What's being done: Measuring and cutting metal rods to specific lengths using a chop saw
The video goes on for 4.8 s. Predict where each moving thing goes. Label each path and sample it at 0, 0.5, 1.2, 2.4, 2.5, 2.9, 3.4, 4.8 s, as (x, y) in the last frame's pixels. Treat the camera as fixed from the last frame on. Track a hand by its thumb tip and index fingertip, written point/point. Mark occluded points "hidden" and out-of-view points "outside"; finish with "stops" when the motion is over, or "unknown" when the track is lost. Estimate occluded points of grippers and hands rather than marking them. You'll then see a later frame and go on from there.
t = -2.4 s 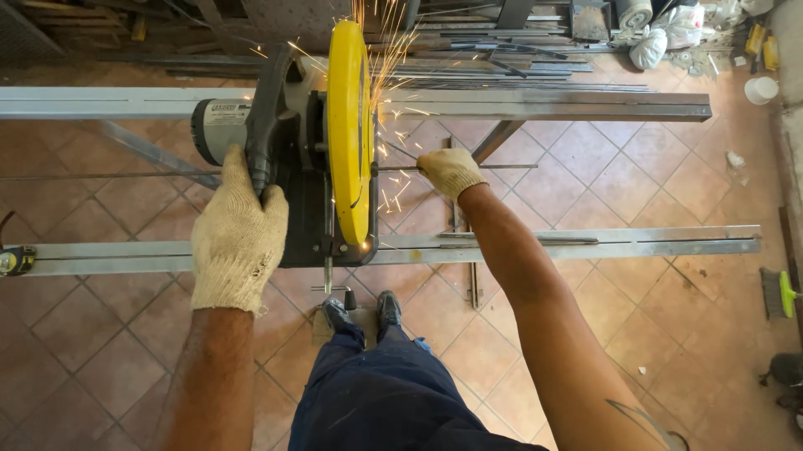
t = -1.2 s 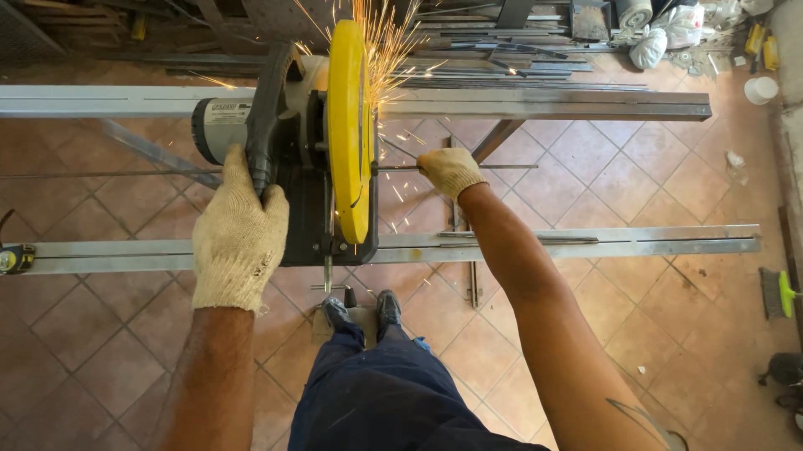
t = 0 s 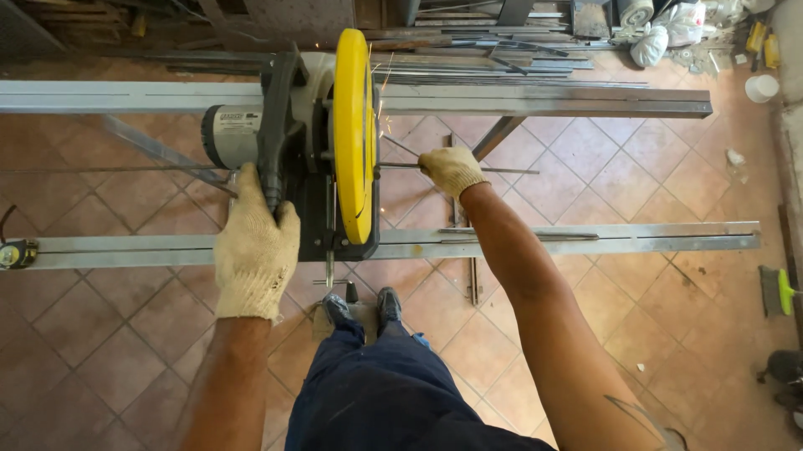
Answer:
yellow chop saw head: (319, 135) (303, 75) outside outside stops
short thin metal rod: (459, 168) (442, 198) (387, 224) (347, 223) (349, 220) (347, 221) (335, 221) (321, 191)
left hand: (283, 206)/(253, 169) (272, 91)/(257, 70) outside (353, 155)/(365, 156) (357, 157)/(368, 157) (359, 156)/(366, 155) (362, 159)/(366, 160) (289, 151)/(307, 158)
right hand: (424, 171)/(424, 170) (429, 196)/(433, 189) (380, 227)/(387, 217) (334, 182)/(354, 188) (335, 180)/(354, 187) (341, 179)/(355, 181) (316, 179)/(329, 184) (347, 240)/(352, 231)

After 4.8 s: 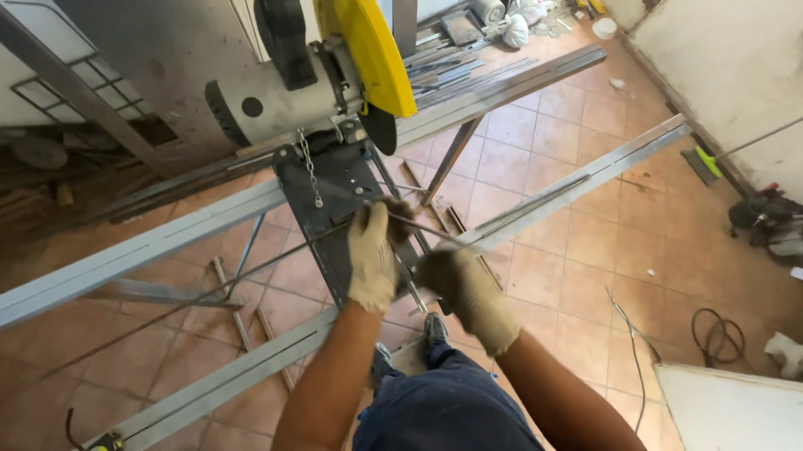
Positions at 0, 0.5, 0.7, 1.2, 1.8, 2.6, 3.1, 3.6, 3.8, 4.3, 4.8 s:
yellow chop saw head: (321, 69) (321, 69) (321, 69) (321, 69) (321, 69) (313, 72) (301, 87) stops
short thin metal rod: (414, 225) (410, 229) (414, 223) (413, 224) (412, 228) (459, 234) (535, 231) hidden hidden hidden hidden
left hand: (384, 203)/(392, 205) (404, 204)/(412, 191) (409, 198)/(418, 189) (413, 201)/(420, 199) (416, 202)/(415, 204) outside (352, 155)/(336, 142) (484, 247)/(481, 245) (496, 242)/(493, 228) (496, 241)/(486, 234) (494, 249)/(487, 236)
right hand: (450, 255)/(447, 248) (424, 289)/(426, 279) (424, 286)/(426, 280) (420, 282)/(418, 282) (421, 281)/(411, 285) (477, 269)/(472, 261) (536, 234)/(534, 223) (539, 211)/(538, 209) (545, 204)/(545, 200) stops

